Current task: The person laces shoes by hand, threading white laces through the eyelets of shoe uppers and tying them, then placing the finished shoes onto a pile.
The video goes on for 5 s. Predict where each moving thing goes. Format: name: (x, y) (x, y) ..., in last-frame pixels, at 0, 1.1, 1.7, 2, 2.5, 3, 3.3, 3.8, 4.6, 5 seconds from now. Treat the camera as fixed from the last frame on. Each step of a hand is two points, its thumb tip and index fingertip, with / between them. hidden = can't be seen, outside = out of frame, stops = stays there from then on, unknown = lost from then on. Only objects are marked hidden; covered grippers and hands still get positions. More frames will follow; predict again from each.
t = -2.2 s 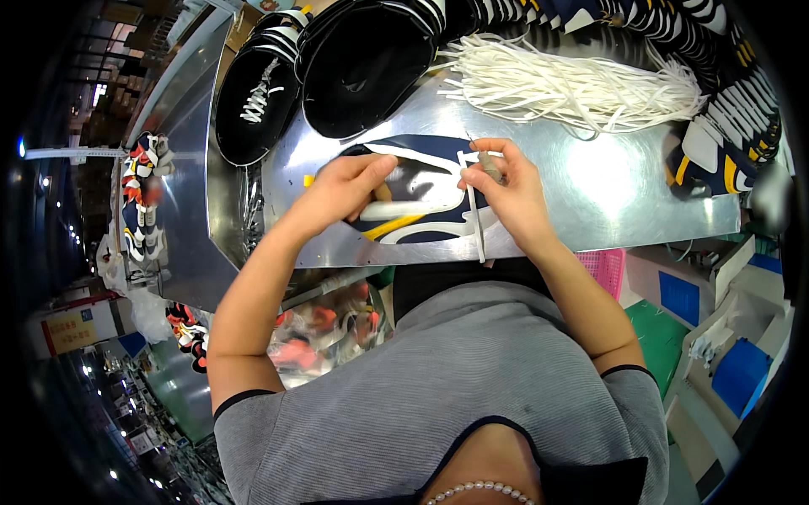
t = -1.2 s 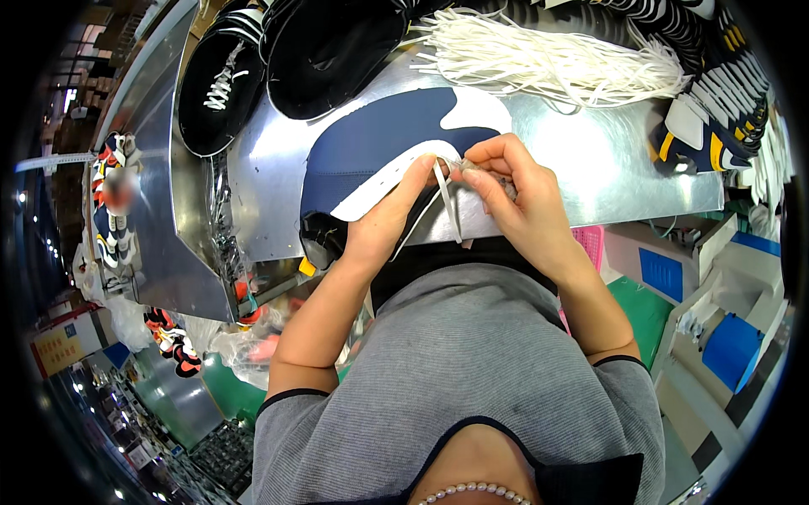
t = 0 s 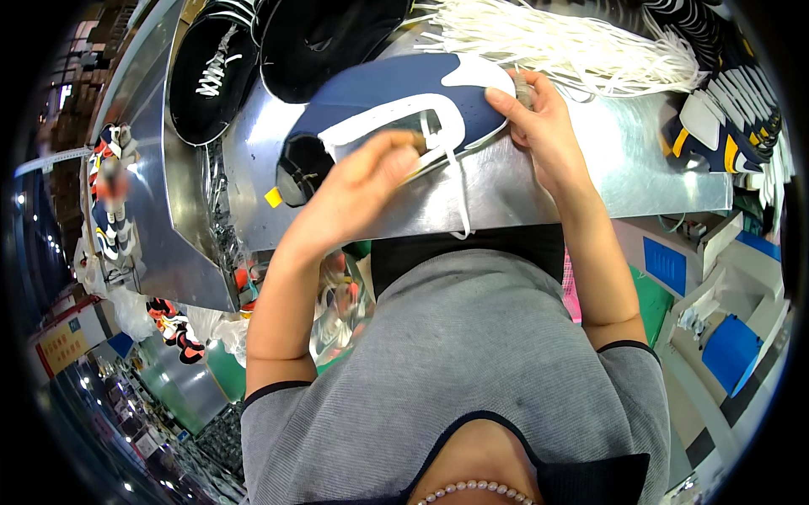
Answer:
navy and white shoe upper: (394, 120) (416, 144) (428, 137) (427, 136) (432, 133) (413, 124) (401, 132) (421, 143) (443, 131) (472, 121)
white shoelace: (458, 183) (482, 131) (489, 149) (478, 136) (488, 92) (496, 198) (483, 215) (509, 214) (309, 141) (503, 166)
lacing awl: (523, 93) (521, 99) (518, 120) (509, 157) (532, 130) (554, 103) (543, 118) (553, 127) (565, 126) (572, 127)
left hand: (420, 167)/(415, 147) (428, 168)/(417, 135) (459, 129)/(440, 129) (456, 128)/(435, 127) (453, 154)/(459, 134) (435, 173)/(439, 148) (461, 159)/(450, 165) (439, 146)/(439, 144) (185, 168)/(182, 165) (480, 128)/(485, 115)
right hand: (487, 95)/(501, 79) (481, 102)/(472, 98) (511, 124)/(514, 120) (492, 157)/(498, 151) (465, 151)/(476, 133) (518, 121)/(528, 96) (499, 135)/(517, 98) (518, 127)/(531, 119) (535, 121)/(545, 110) (531, 115)/(528, 98)

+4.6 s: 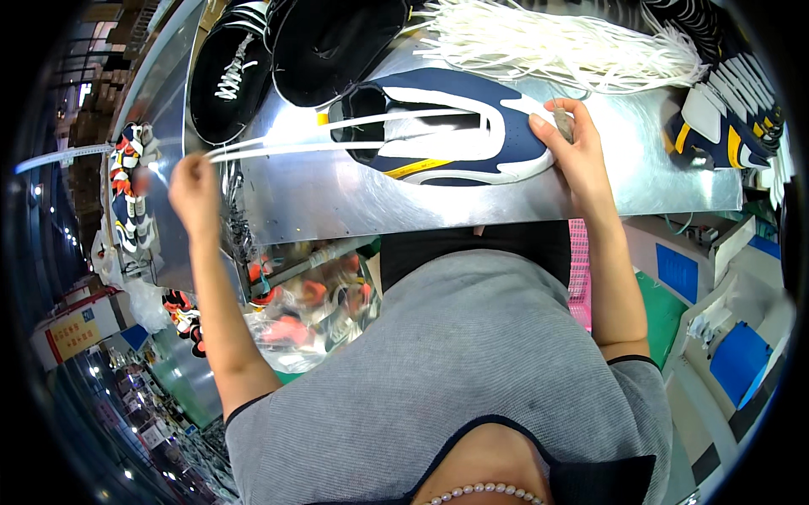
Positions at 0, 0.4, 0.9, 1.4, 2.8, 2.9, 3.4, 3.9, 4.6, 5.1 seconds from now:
navy and white shoe upper: (442, 129) (461, 116) (461, 116) (441, 133) (460, 149) (460, 151) (455, 136) (461, 141) (450, 138) (448, 139)
white shoelace: (322, 139) (492, 158) (462, 157) (513, 118) (507, 107) (518, 101) (490, 142) (488, 160) (485, 172) (482, 161)
lacing awl: (564, 124) (562, 120) (519, 127) (583, 88) (539, 43) (545, 42) (517, 167) (507, 178) (502, 133) (498, 106)
left hand: (205, 159)/(203, 157) (469, 122)/(472, 109) (419, 107)/(412, 103) (447, 93)/(427, 154) (476, 153)/(474, 166) (475, 152)/(474, 165) (461, 141)/(461, 141) (471, 147)/(464, 134) (476, 159)/(478, 150) (466, 140)/(461, 124)
right hand: (532, 118)/(545, 110) (521, 110)/(520, 94) (483, 124)/(484, 111) (540, 91)/(537, 83) (518, 37)/(503, 28) (526, 30)/(511, 29) (492, 166)/(490, 180) (488, 182)/(492, 184) (484, 154)/(491, 143) (490, 116)/(496, 100)

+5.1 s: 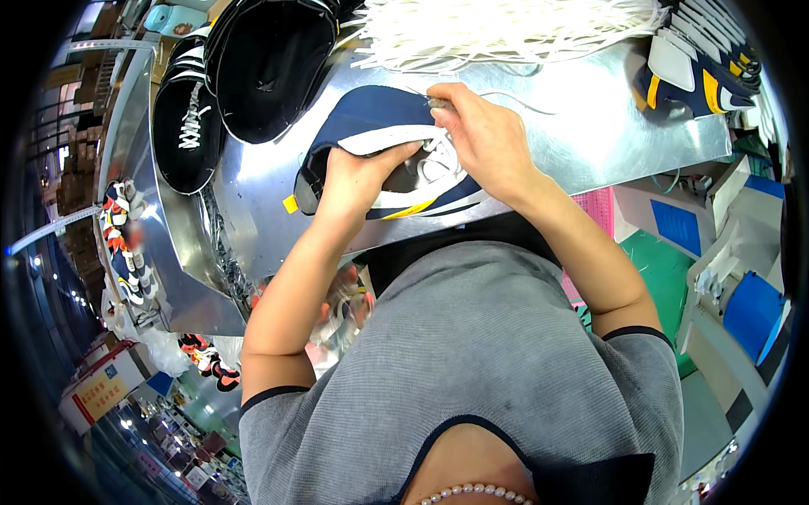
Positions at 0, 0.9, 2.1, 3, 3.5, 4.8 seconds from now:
navy and white shoe upper: (392, 151) (394, 145) (389, 144) (403, 171) (400, 172) (411, 135)
white shoelace: (436, 162) (409, 143) (419, 140) (439, 174) (429, 184) (436, 143)
lacing awl: (439, 102) (450, 79) hidden (438, 118) (459, 165) hidden
left hand: (415, 145)/(407, 129) (392, 195)/(390, 185) (421, 185)/(404, 171) (433, 208)/(387, 144) (405, 169)/(377, 137) (423, 180)/(408, 163)
right hand: (433, 115)/(435, 96) (443, 85)/(453, 70) (426, 172)/(435, 159) (411, 139)/(408, 130) (441, 167)/(449, 158) (483, 168)/(474, 152)

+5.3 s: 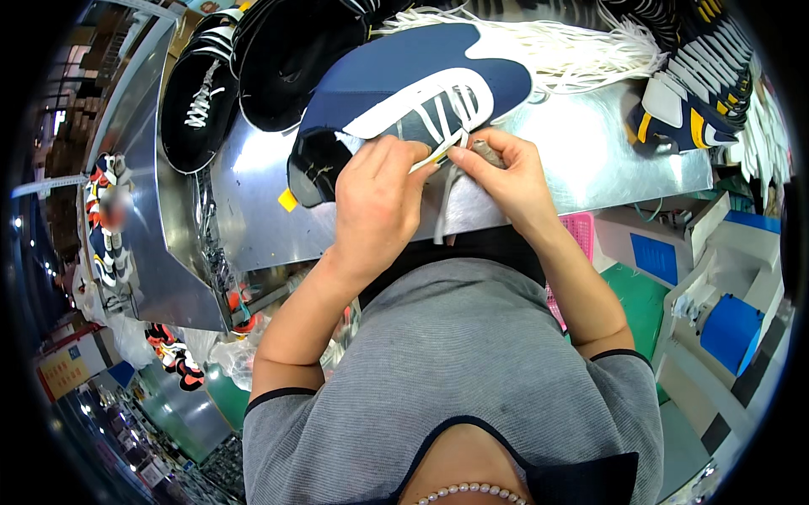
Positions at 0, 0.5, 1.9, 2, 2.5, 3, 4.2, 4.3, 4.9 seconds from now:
navy and white shoe upper: (407, 107) (414, 143) (421, 142) (417, 145) (410, 151) (424, 156) (412, 163) (410, 159) (411, 152)
white shoelace: (453, 133) (452, 134) (448, 148) (453, 157) (430, 170) (456, 168) (442, 178) (440, 179) (441, 154)
lacing awl: (487, 154) (498, 140) hidden hidden hidden hidden (476, 153) (478, 151) (489, 140)
left hand: (428, 167)/(420, 158) (429, 179)/(427, 144) (453, 185)/(443, 171) (447, 189)/(435, 175) (434, 192)/(428, 189) (444, 202)/(436, 190) (426, 162)/(405, 133) (424, 164)/(412, 135) (423, 145)/(395, 108)
right hand: (454, 162)/(451, 156) (469, 140)/(473, 130) (456, 161)/(467, 162) (467, 185)/(478, 177) (453, 183)/(460, 164) outside (458, 156)/(467, 152) (448, 161)/(455, 146) (463, 140)/(465, 124)

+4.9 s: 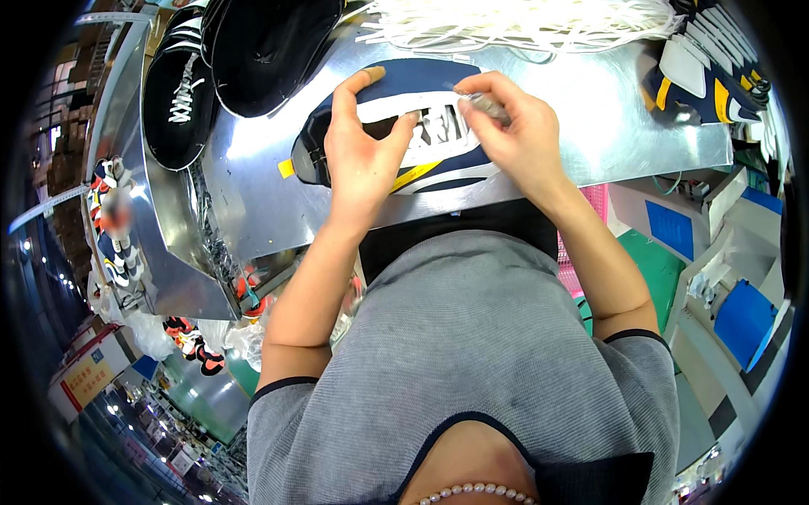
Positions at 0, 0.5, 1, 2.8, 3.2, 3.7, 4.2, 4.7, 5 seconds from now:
navy and white shoe upper: (402, 126) (413, 133) (420, 128) (398, 136) (399, 134) (374, 166) (204, 183) (189, 85) (179, 94)
white shoelace: (436, 126) (424, 133) (448, 125) (424, 124) (430, 124) (414, 154) (247, 103) (186, 93) (178, 96)
lacing awl: (489, 109) (452, 135) (520, 171) (492, 104) (455, 58) (470, 112) (478, 117) (485, 121) outside
left hand: (415, 118)/(381, 79) (422, 128)/(410, 95) (410, 128)/(383, 88) (414, 174)/(393, 140) (411, 194)/(395, 144) (335, 211)/(362, 182) (205, 198)/(182, 166) (219, 49)/(200, 44) (239, 103)/(225, 98)
right hand: (460, 109)/(462, 91) (446, 138)/(434, 124) (482, 168)/(475, 158) (488, 113)/(488, 112) (453, 63)/(453, 58) (452, 123)/(456, 100) (394, 147)/(386, 143) (454, 123)/(460, 120) outside

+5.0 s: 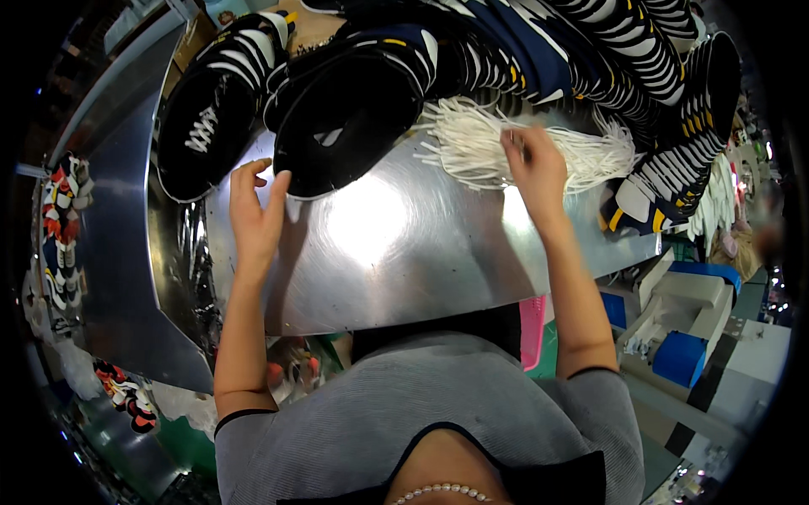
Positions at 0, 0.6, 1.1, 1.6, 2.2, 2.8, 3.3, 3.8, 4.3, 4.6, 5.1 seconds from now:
lacing awl: (518, 143) (572, 100) (508, 177) (459, 232) (496, 258) (497, 270) (478, 256) (536, 217) (508, 198) (464, 261) (522, 299)
navy and white shoe upper: (348, 122) (341, 267) (359, 280) (394, 270) (425, 257) (426, 259) (415, 264) (411, 261) (398, 248) (412, 221) (419, 249)
white shoelace: hidden (542, 146) (572, 388) (440, 265) (473, 279) (468, 291) (459, 285) (450, 288) (438, 279) (444, 260) (494, 286)
left hand: (286, 170)/(266, 156) (432, 294)/(444, 278) (340, 268)/(319, 255) (405, 243)/(424, 244) (450, 248)/(456, 239) (451, 252)/(456, 246) (458, 258)/(460, 244) (433, 268)/(431, 258) (419, 279)/(406, 257) (425, 258)/(417, 241) (422, 269)/(413, 249)
right hand: (507, 144)/(509, 137) (545, 95)/(542, 86) (664, 297)/(655, 285) (438, 236)/(440, 214) (472, 257)/(483, 236) (481, 273)/(487, 260) (479, 260)/(481, 254) (499, 243)/(499, 206) (476, 207)/(480, 193) (437, 277)/(437, 280) (494, 308)/(491, 297)

